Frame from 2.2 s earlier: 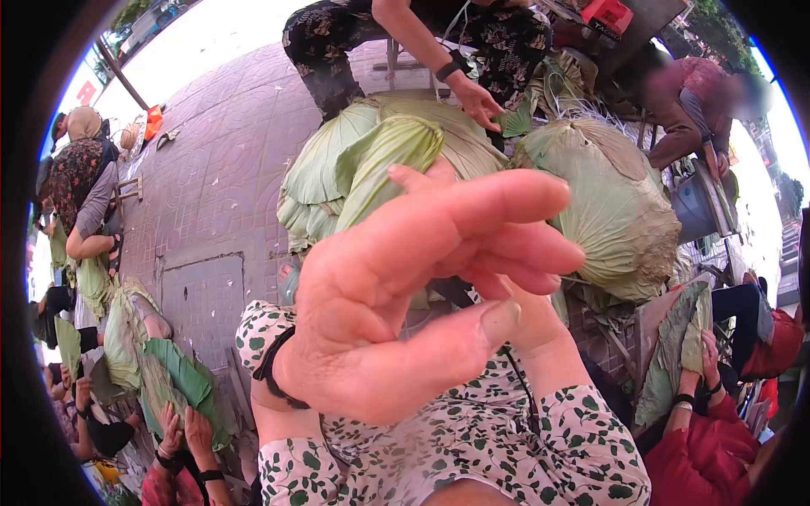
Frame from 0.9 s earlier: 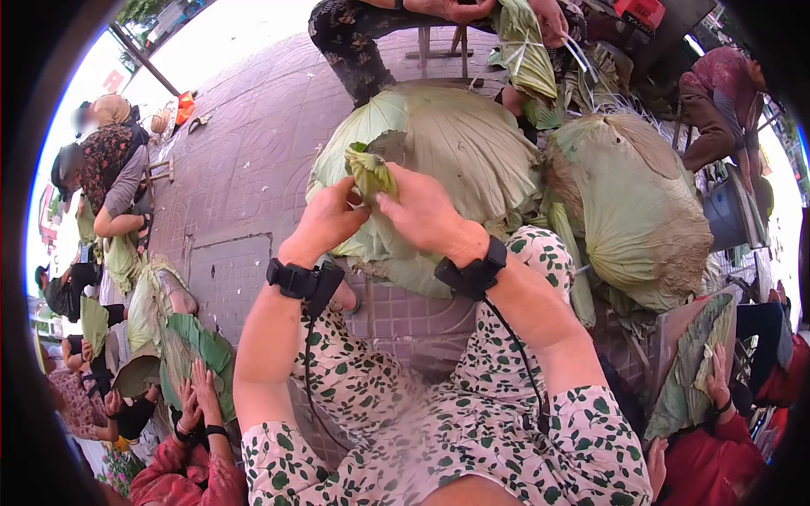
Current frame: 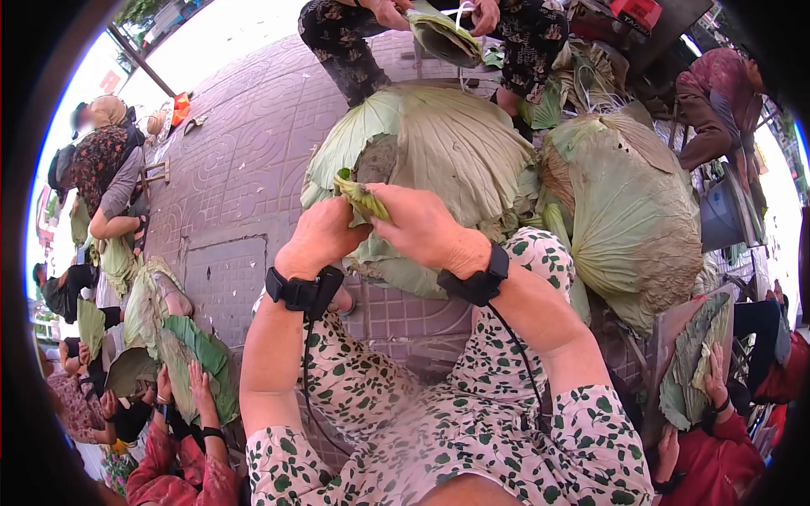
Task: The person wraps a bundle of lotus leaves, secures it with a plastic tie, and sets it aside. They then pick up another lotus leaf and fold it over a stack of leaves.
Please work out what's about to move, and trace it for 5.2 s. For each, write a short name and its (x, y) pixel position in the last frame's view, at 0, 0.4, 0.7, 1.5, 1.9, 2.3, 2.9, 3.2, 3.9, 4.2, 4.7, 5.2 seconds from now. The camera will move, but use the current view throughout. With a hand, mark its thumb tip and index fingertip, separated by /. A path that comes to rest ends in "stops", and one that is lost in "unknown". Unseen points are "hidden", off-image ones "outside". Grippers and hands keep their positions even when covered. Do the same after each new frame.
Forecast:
light green lotus leaf: (362, 199) (362, 199) (363, 200) (362, 202) (361, 203) (361, 204) (361, 205) (360, 207) (364, 194) (384, 196) (361, 195) (360, 205)
left hand: (366, 228)/(353, 213) (365, 230)/(354, 217) (366, 232)/(355, 217) (365, 234)/(350, 221) (365, 236)/(353, 218) (365, 236)/(352, 219) (365, 237)/(350, 225) (366, 237)/(353, 223) (367, 235)/(357, 219) (366, 240)/(360, 216) (375, 247)/(371, 222) (382, 256)/(374, 240)

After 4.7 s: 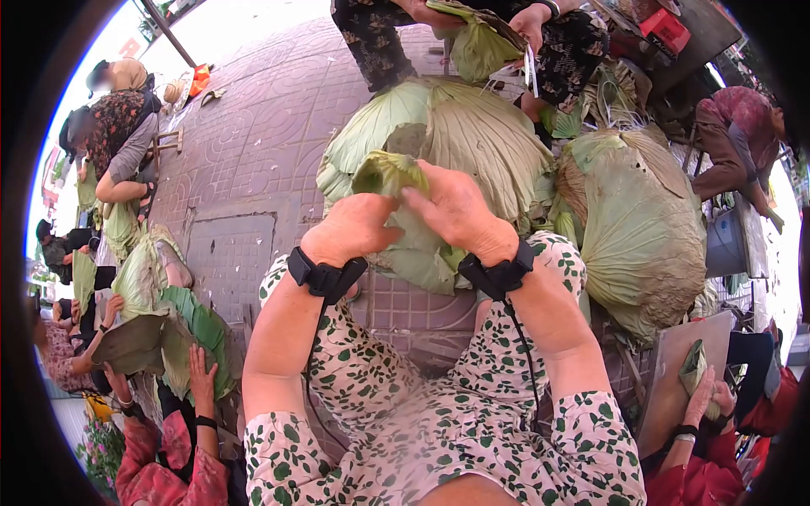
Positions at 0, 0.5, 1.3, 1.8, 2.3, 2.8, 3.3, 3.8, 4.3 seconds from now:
light green lotus leaf: (390, 180) (385, 190) (374, 204) (410, 141) (430, 159) (451, 170) (447, 178) stops
left hand: (397, 234)/(394, 208) (402, 244)/(395, 227) (430, 291)/(431, 288) (420, 295)/(420, 292) (419, 298)/(420, 292) (419, 302)/(421, 296) (424, 296)/(425, 287) (426, 284)/(427, 270) (424, 281)/(426, 274)
right hand: (409, 193)/(405, 173) (406, 208)/(397, 183) (376, 192)/(365, 178) (487, 138)/(487, 134) (481, 187)/(482, 185) (487, 162)/(486, 160) (558, 213)/(556, 197) (568, 332)/(590, 304) (468, 503)/(445, 494)

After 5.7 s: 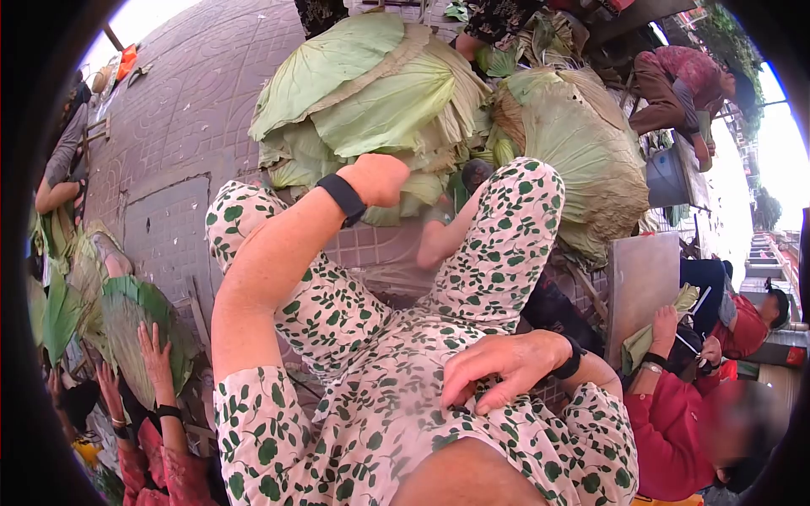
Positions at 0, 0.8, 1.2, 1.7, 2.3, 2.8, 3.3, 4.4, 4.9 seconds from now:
bundle of lotus leaves: (504, 152) (504, 152) (504, 152) (538, 171) (542, 162) (547, 98) (455, 127) (358, 90) (366, 94)
white plastic tie: hidden (520, 206) (520, 206) (520, 206) (527, 186) (553, 99) (439, 132) (328, 94) (375, 81)
left hand: (389, 195)/(389, 184) (390, 200)/(390, 187) (386, 196)/(383, 188) (375, 208)/(368, 199) (382, 208)/(378, 204) (407, 162)/(416, 118) (419, 167)/(422, 101) (384, 104)/(359, 80) (369, 111)/(356, 96)
right hand: (485, 414)/(451, 403) (508, 283)/(506, 276) (484, 277)/(483, 268) (530, 231)/(544, 229) (554, 211)/(552, 212) (602, 145)/(598, 138) (534, 124)/(525, 118) (366, 87)/(357, 69) (396, 33)/(393, 39)

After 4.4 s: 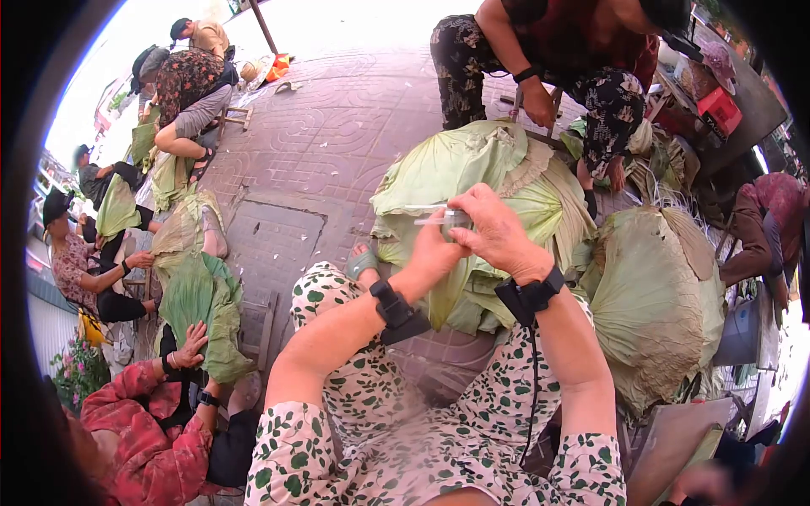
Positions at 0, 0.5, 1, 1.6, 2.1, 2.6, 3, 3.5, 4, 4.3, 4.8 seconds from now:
bundle of lotus leaves: (449, 234) (458, 233) (456, 233) (430, 183) (465, 194) (475, 220) (467, 215) (445, 190) (462, 195) (463, 200) (452, 185)
white plastic tie: (433, 214) (478, 211) (497, 211) (449, 148) (459, 184) (513, 168) (568, 144) (603, 201) (541, 399) hidden hidden
left hand: (476, 243)/(463, 210) (463, 244)/(458, 222) (456, 248)/(457, 231) (437, 192)/(437, 179) (463, 219)/(453, 198) (462, 245)/(460, 212) (452, 240)/(448, 217) (441, 206)/(443, 198) (458, 209)/(459, 203) (460, 215)/(459, 206) (436, 190)/(455, 190)
right hand: (461, 227)/(457, 208) (499, 177)/(497, 182) (569, 161)/(566, 162) (529, 175)/(535, 160) (480, 189)/(482, 180) (517, 165)/(516, 164) (600, 169)/(600, 170) (669, 267)/(668, 267) (549, 428)/(550, 428) (543, 441)/(551, 430) (604, 280)/(601, 251)

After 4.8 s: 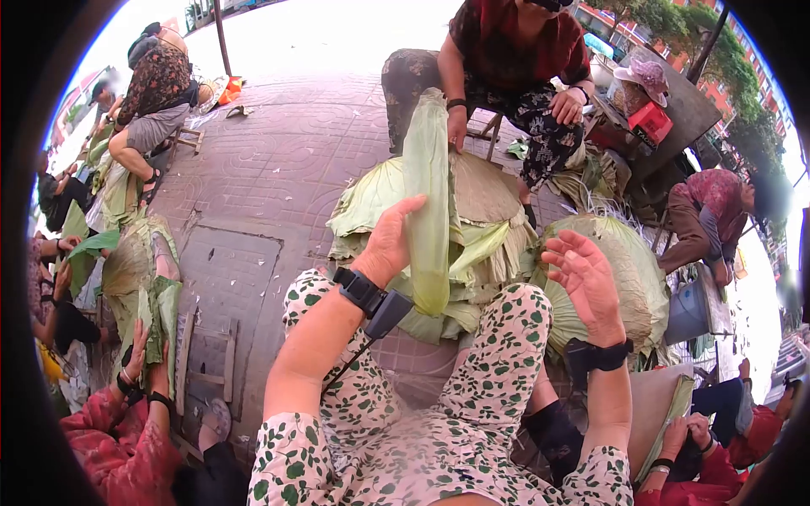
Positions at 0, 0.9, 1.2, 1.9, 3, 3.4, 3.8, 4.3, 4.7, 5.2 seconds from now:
bundle of lotus leaves: (428, 196) (416, 188) (421, 197) (433, 196) (448, 197) (437, 200) (445, 173) (461, 163) (451, 162) (420, 153)
left hand: (421, 197)/(434, 198) (414, 182)/(418, 188) (419, 195)/(416, 197) (422, 193)/(429, 191) (453, 226)/(448, 208) (440, 220)/(441, 208) (428, 199)/(437, 193) (443, 192)/(441, 186) (449, 202)/(437, 192) (409, 189)/(398, 172)
right hand: (564, 256)/(557, 237) (441, 216)/(425, 209) (450, 226)/(442, 211) (465, 207)/(452, 201) (473, 205)/(459, 196) (451, 216)/(456, 198) (480, 199)/(469, 192) (497, 191)/(489, 183) (472, 202)/(472, 190) (474, 198)/(468, 196)

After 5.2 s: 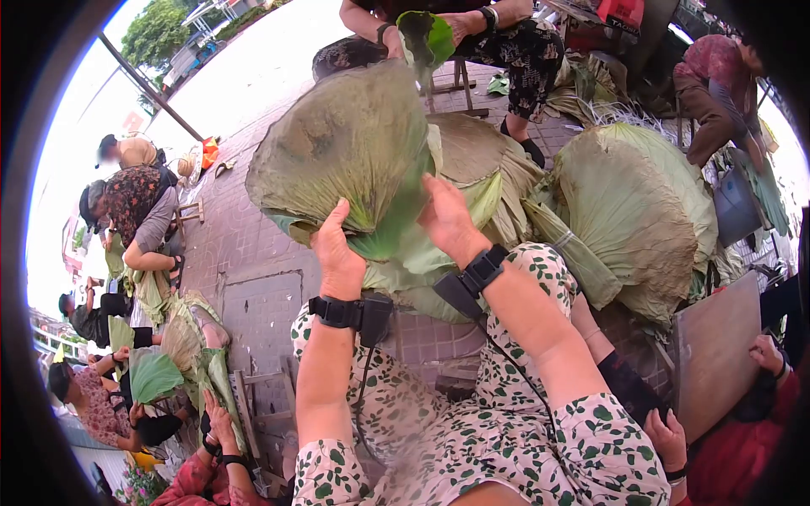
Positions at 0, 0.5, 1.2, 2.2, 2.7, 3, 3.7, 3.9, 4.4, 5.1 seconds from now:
bundle of lotus leaves: (344, 158) (334, 177) (358, 174) (360, 191) (356, 191) (362, 194) (357, 196) (362, 193) (356, 192) (344, 183)
left hand: (347, 201)/(335, 187) (350, 201)/(342, 188) (382, 207)/(383, 208) (393, 211)/(387, 210) (389, 212)/(386, 212) stops
right hand: (426, 175)/(419, 175) (378, 205)/(375, 188) (399, 208)/(398, 199) (401, 203)/(402, 191) (403, 206)/(402, 198) (403, 205)/(402, 198) (403, 206)/(402, 198) (404, 207)/(404, 199) (403, 205)/(402, 196) (400, 204)/(398, 194)

